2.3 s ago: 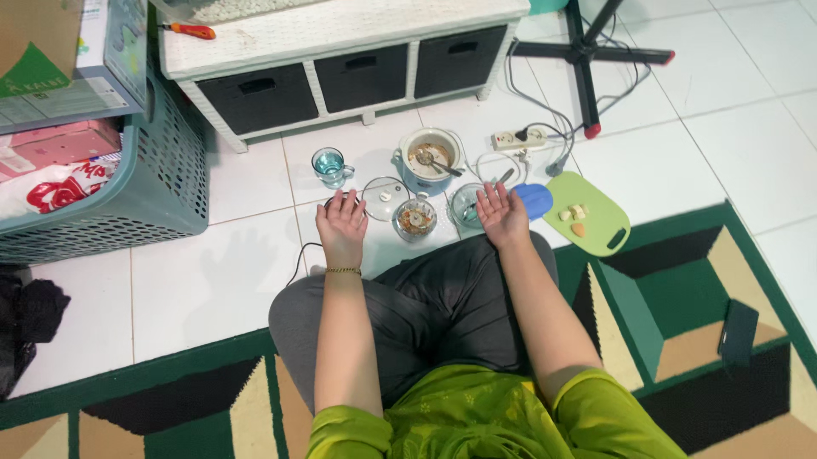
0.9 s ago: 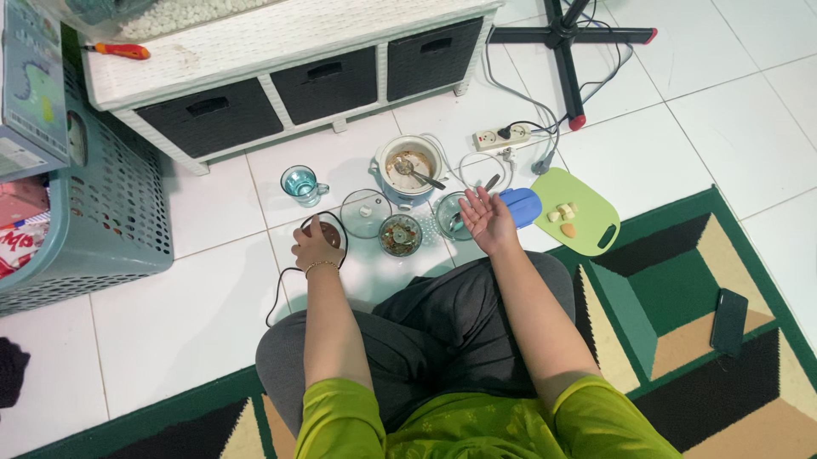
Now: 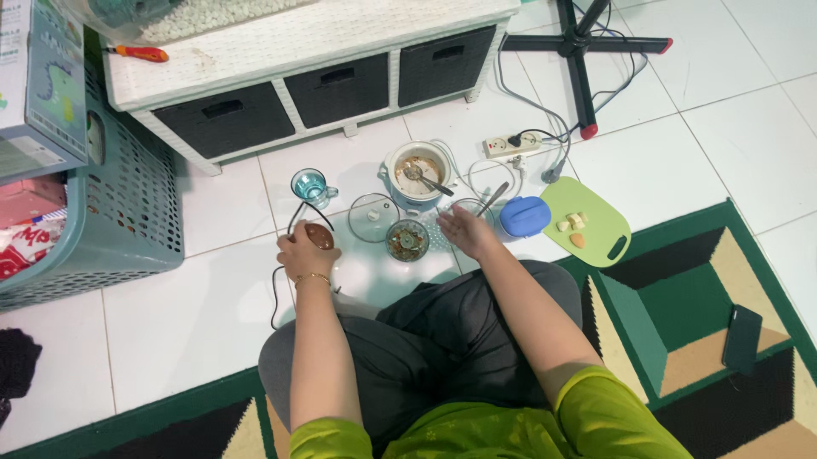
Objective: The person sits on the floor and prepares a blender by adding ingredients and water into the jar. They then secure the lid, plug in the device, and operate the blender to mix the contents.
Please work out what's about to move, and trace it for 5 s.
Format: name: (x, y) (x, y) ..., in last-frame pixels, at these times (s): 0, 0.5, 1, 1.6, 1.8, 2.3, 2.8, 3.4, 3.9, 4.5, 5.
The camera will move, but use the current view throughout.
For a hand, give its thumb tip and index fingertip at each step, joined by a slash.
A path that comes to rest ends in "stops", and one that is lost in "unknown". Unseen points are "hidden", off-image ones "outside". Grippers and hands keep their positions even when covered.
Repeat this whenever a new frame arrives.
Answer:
brown-topped white blender motor: (317, 238) (328, 239) (332, 242) (336, 242) (337, 241) (339, 241) (339, 241) (330, 245) (365, 233) (411, 231) (417, 228)
blue and white slow cooker: (417, 176) (417, 176) (417, 176) (418, 162) (416, 158) (417, 146) stops
left hand: (339, 255)/(305, 222) (348, 259)/(318, 226) (351, 260)/(322, 228) (353, 261)/(325, 227) (354, 260)/(325, 227) (355, 261)/(327, 228) (355, 260)/(326, 228) (349, 262)/(318, 229) (380, 251)/(355, 213) (420, 252)/(415, 215) (419, 251)/(420, 214)
right hand: (457, 209)/(450, 206) (451, 204)/(450, 202) (439, 202)/(437, 199) (436, 191)/(450, 185) (434, 184)/(438, 180) (436, 167)/(443, 160) (448, 161)/(447, 160) (486, 205)/(483, 197) (438, 253)/(435, 233) (435, 256)/(433, 228) (435, 251)/(437, 226)

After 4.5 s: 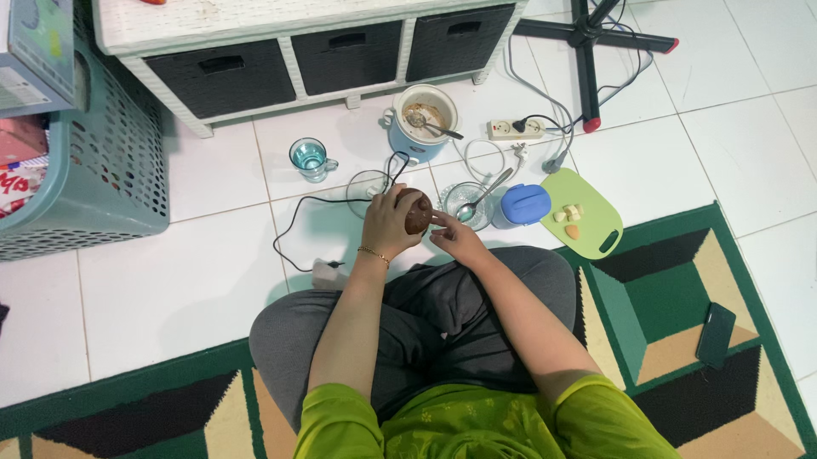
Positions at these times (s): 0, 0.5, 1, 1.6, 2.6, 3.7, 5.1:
brown-topped white blender motor: (414, 212) (420, 208) (377, 188) (335, 209) (341, 220) (333, 221) (333, 221)
left hand: (420, 234)/(418, 196) (418, 232)/(423, 195) (395, 208)/(379, 175) (343, 237)/(338, 193) (344, 247)/(338, 205) (301, 191)/(290, 183) (298, 196)/(289, 193)
right hand: (434, 239)/(432, 210) (434, 233)/(437, 208) (436, 230)/(439, 204) (418, 213)/(416, 195) (437, 214)/(436, 197) (553, 206)/(559, 192) (499, 275)/(504, 253)

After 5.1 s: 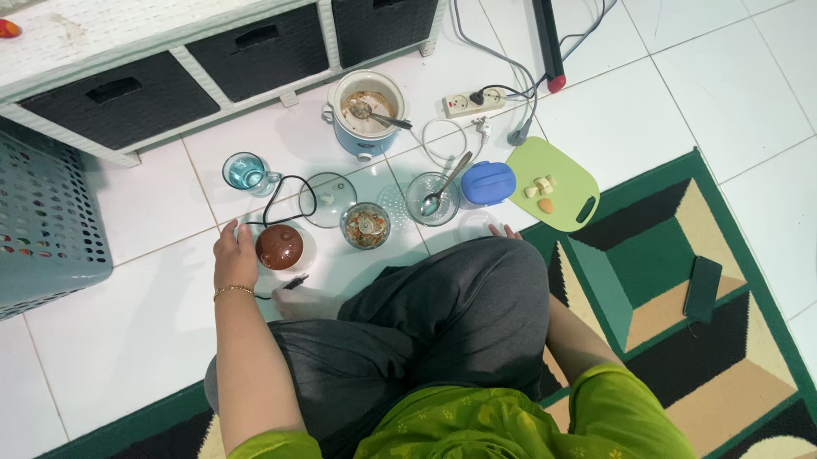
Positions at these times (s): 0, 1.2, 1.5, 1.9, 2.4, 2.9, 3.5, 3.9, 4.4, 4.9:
translucent plastic blender lid: hidden (480, 188) (370, 212) (374, 221) (378, 225) (379, 226) (379, 226) (380, 227) (373, 225) (373, 225)
left hand: (242, 226)/(234, 221) (336, 215)/(331, 201) (342, 210)/(356, 200) (359, 224)/(355, 213) (359, 229)/(352, 217) (361, 232)/(352, 218) (361, 232)/(353, 218) (362, 233)/(354, 219) (334, 220)/(328, 209) (288, 237)/(320, 214)
right hand: (478, 266)/(481, 241) (511, 194)/(501, 193) (404, 225)/(400, 212) (405, 228)/(399, 203) (399, 218)/(400, 208) (398, 217)/(399, 208) (400, 217)/(401, 213) (401, 217)/(401, 214) (420, 196)/(414, 187) (445, 191)/(420, 188)

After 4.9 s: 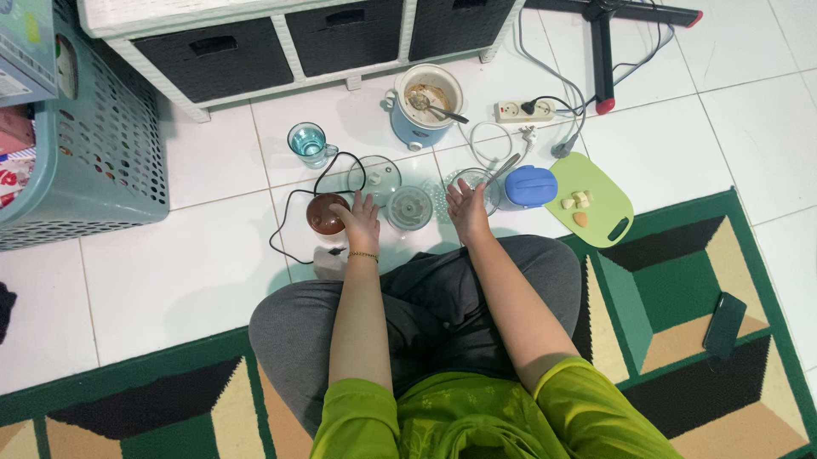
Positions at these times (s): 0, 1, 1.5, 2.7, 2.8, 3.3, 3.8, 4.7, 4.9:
left hand: (331, 204)/(361, 190) (384, 199)/(390, 198) (384, 202)/(392, 204) (391, 198)/(394, 198) (385, 199)/(391, 201) (385, 199)/(388, 203) (387, 202)/(391, 205) (381, 203)/(397, 205) (382, 204)/(399, 204)
right hand: (484, 183)/(458, 179) (438, 185)/(427, 192) (425, 199)/(420, 201) (429, 203)/(422, 198) (428, 203)/(421, 199) (424, 198)/(420, 197) (425, 199)/(421, 199) (376, 187)/(379, 175) (380, 187)/(385, 178)

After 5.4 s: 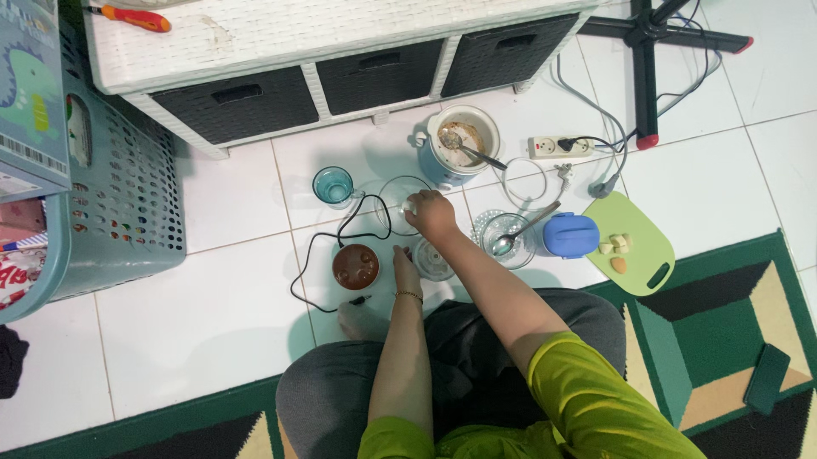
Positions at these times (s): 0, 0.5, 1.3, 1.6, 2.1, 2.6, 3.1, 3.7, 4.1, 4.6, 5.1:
brown-topped white blender motor: (356, 266) (356, 266) (356, 266) (356, 266) (356, 266) (349, 262) (351, 270) (400, 247) (457, 250) (455, 253) (447, 252)
round glass lid with knob: (405, 205) (437, 170) (467, 139) stops
left hand: (394, 245)/(410, 245) (390, 249)/(410, 249) (391, 247)/(412, 248) (391, 248)/(412, 249) (396, 243)/(409, 243) (307, 244)/(318, 247) (309, 240)/(321, 228) (375, 251)/(383, 219) (427, 263)/(432, 233) (427, 256)/(430, 233) (425, 251)/(427, 235)
right hand: (409, 213)/(413, 202) (443, 171)/(448, 164) (471, 139)/(478, 125) (471, 140)/(480, 126) (461, 175)/(460, 162) (364, 274)/(367, 229) (354, 289)/(340, 247) (407, 273)/(397, 212) (457, 279)/(459, 215) (453, 280)/(455, 224) (447, 276)/(447, 224)

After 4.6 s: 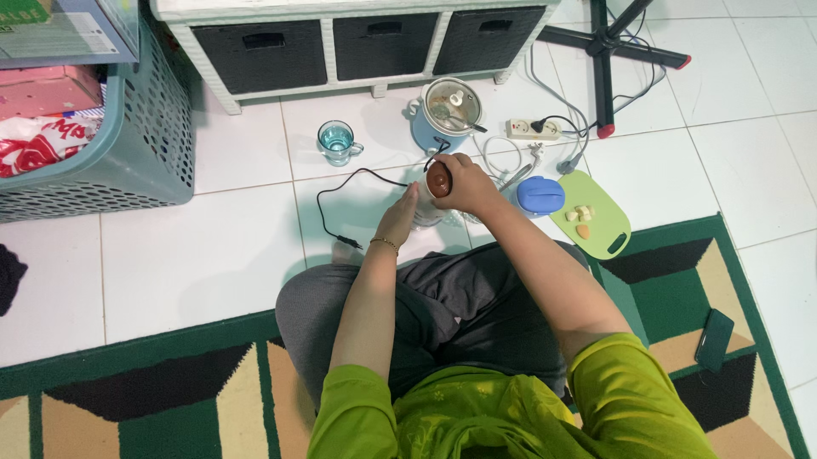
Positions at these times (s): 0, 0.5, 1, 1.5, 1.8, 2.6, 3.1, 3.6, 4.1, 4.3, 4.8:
brown-topped white blender motor: (438, 182) (430, 188) (427, 189) (428, 190) (427, 191) (428, 195) (426, 187) (425, 185) (427, 188) stops
left hand: (412, 195)/(415, 182) (411, 193)/(412, 187) (411, 194)/(410, 192) (410, 192)/(410, 190) (408, 192)/(411, 201) (403, 190)/(407, 210) (403, 190)/(407, 205) (403, 191)/(408, 204) (402, 192)/(409, 203) (402, 192)/(408, 208) (403, 194)/(409, 196)
right hand: (435, 206)/(438, 156) (430, 211)/(431, 163) (428, 213)/(427, 165) (429, 213)/(426, 166) (430, 214)/(424, 168) (438, 216)/(419, 173) (427, 210)/(426, 163) (420, 205)/(432, 161) (427, 211)/(427, 164) (430, 211)/(422, 167) (431, 214)/(418, 172)

